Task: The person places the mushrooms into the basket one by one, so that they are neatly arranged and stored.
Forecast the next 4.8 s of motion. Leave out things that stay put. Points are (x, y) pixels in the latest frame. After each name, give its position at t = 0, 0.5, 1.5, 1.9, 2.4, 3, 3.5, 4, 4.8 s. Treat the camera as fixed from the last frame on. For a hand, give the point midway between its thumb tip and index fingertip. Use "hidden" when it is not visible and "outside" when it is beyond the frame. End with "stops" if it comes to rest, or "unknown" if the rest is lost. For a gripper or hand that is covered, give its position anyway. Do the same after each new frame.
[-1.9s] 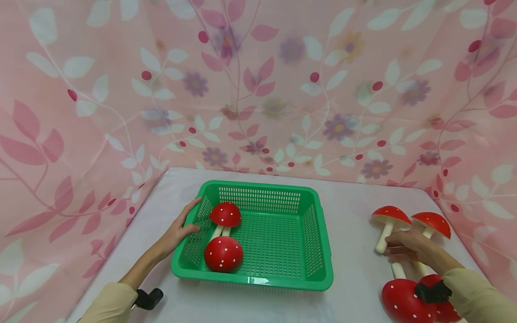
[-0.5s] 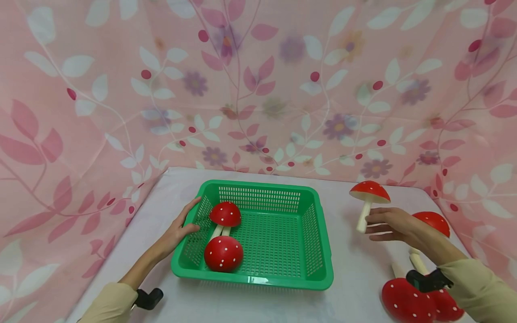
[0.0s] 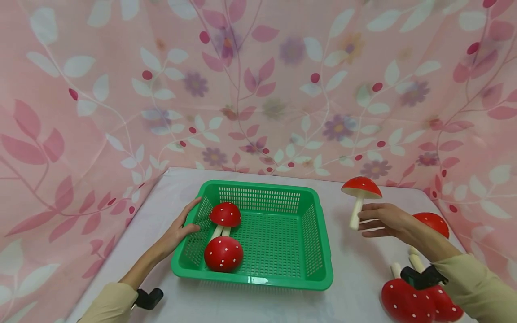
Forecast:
red-capped toy mushroom: (360, 195) (345, 190) (306, 189) (295, 195) (281, 200) (267, 209) (260, 214) (257, 216) (256, 218)
right hand: (358, 213) (342, 209) (305, 209) (292, 214) (277, 221) (266, 230) (256, 232) stops

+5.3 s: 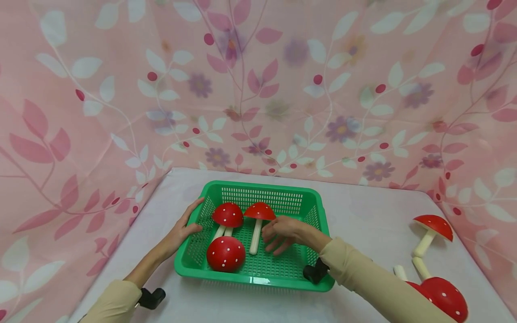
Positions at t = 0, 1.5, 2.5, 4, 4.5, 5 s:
red-capped toy mushroom: (413, 289) (413, 289) (413, 289) hidden hidden (402, 296)
right hand: (260, 236) (332, 199) (395, 241) unknown

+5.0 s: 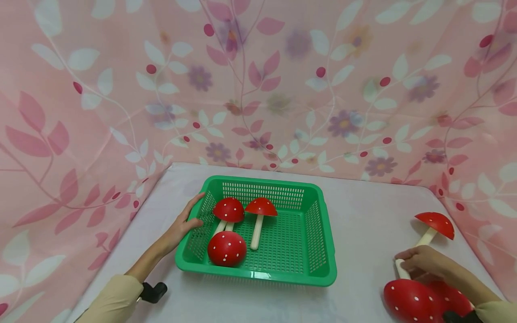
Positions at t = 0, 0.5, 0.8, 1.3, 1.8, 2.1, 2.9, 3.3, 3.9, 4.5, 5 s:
red-capped toy mushroom: (409, 295) (401, 290) (397, 287) (389, 276) (381, 260) (375, 252) (357, 232) (342, 228) (317, 229) (292, 245) (279, 249)
right hand: (397, 266) (394, 260) (390, 255) (382, 243) (374, 229) (368, 221) (348, 202) (335, 197) (311, 199) (287, 216) (273, 224)

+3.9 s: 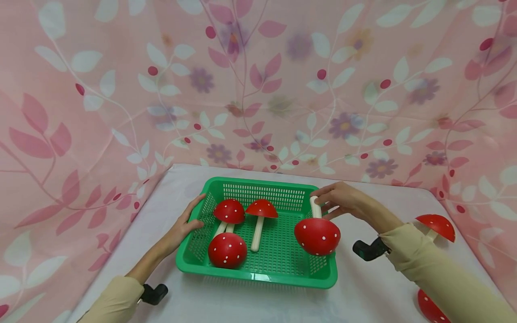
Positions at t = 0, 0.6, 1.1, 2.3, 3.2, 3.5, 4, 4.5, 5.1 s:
red-capped toy mushroom: (317, 231) (292, 247) (279, 251) (265, 250) stops
right hand: (312, 200) (287, 218) (274, 225) (265, 227) (265, 229) (267, 228) (272, 225) (283, 219) (307, 202)

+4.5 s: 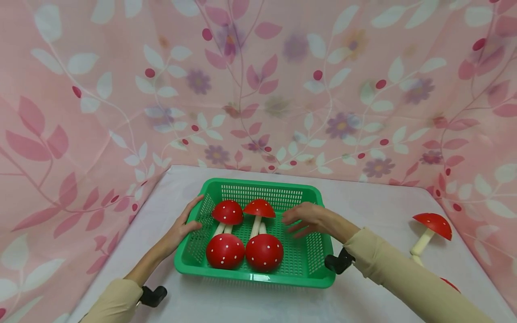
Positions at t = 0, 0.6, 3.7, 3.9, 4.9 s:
right hand: (281, 219) (305, 202) unknown

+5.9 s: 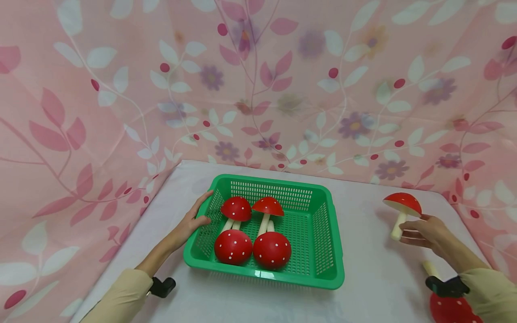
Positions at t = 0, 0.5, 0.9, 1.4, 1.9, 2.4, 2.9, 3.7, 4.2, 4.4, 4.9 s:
red-capped toy mushroom: (402, 211) (387, 205) (374, 198) (355, 194) (336, 194) (312, 202) (302, 209) (300, 218) stops
right hand: (413, 220) (399, 214) (385, 208) (364, 203) (347, 203) (323, 213) (310, 218) (307, 224) (306, 223) (305, 223) (306, 218)

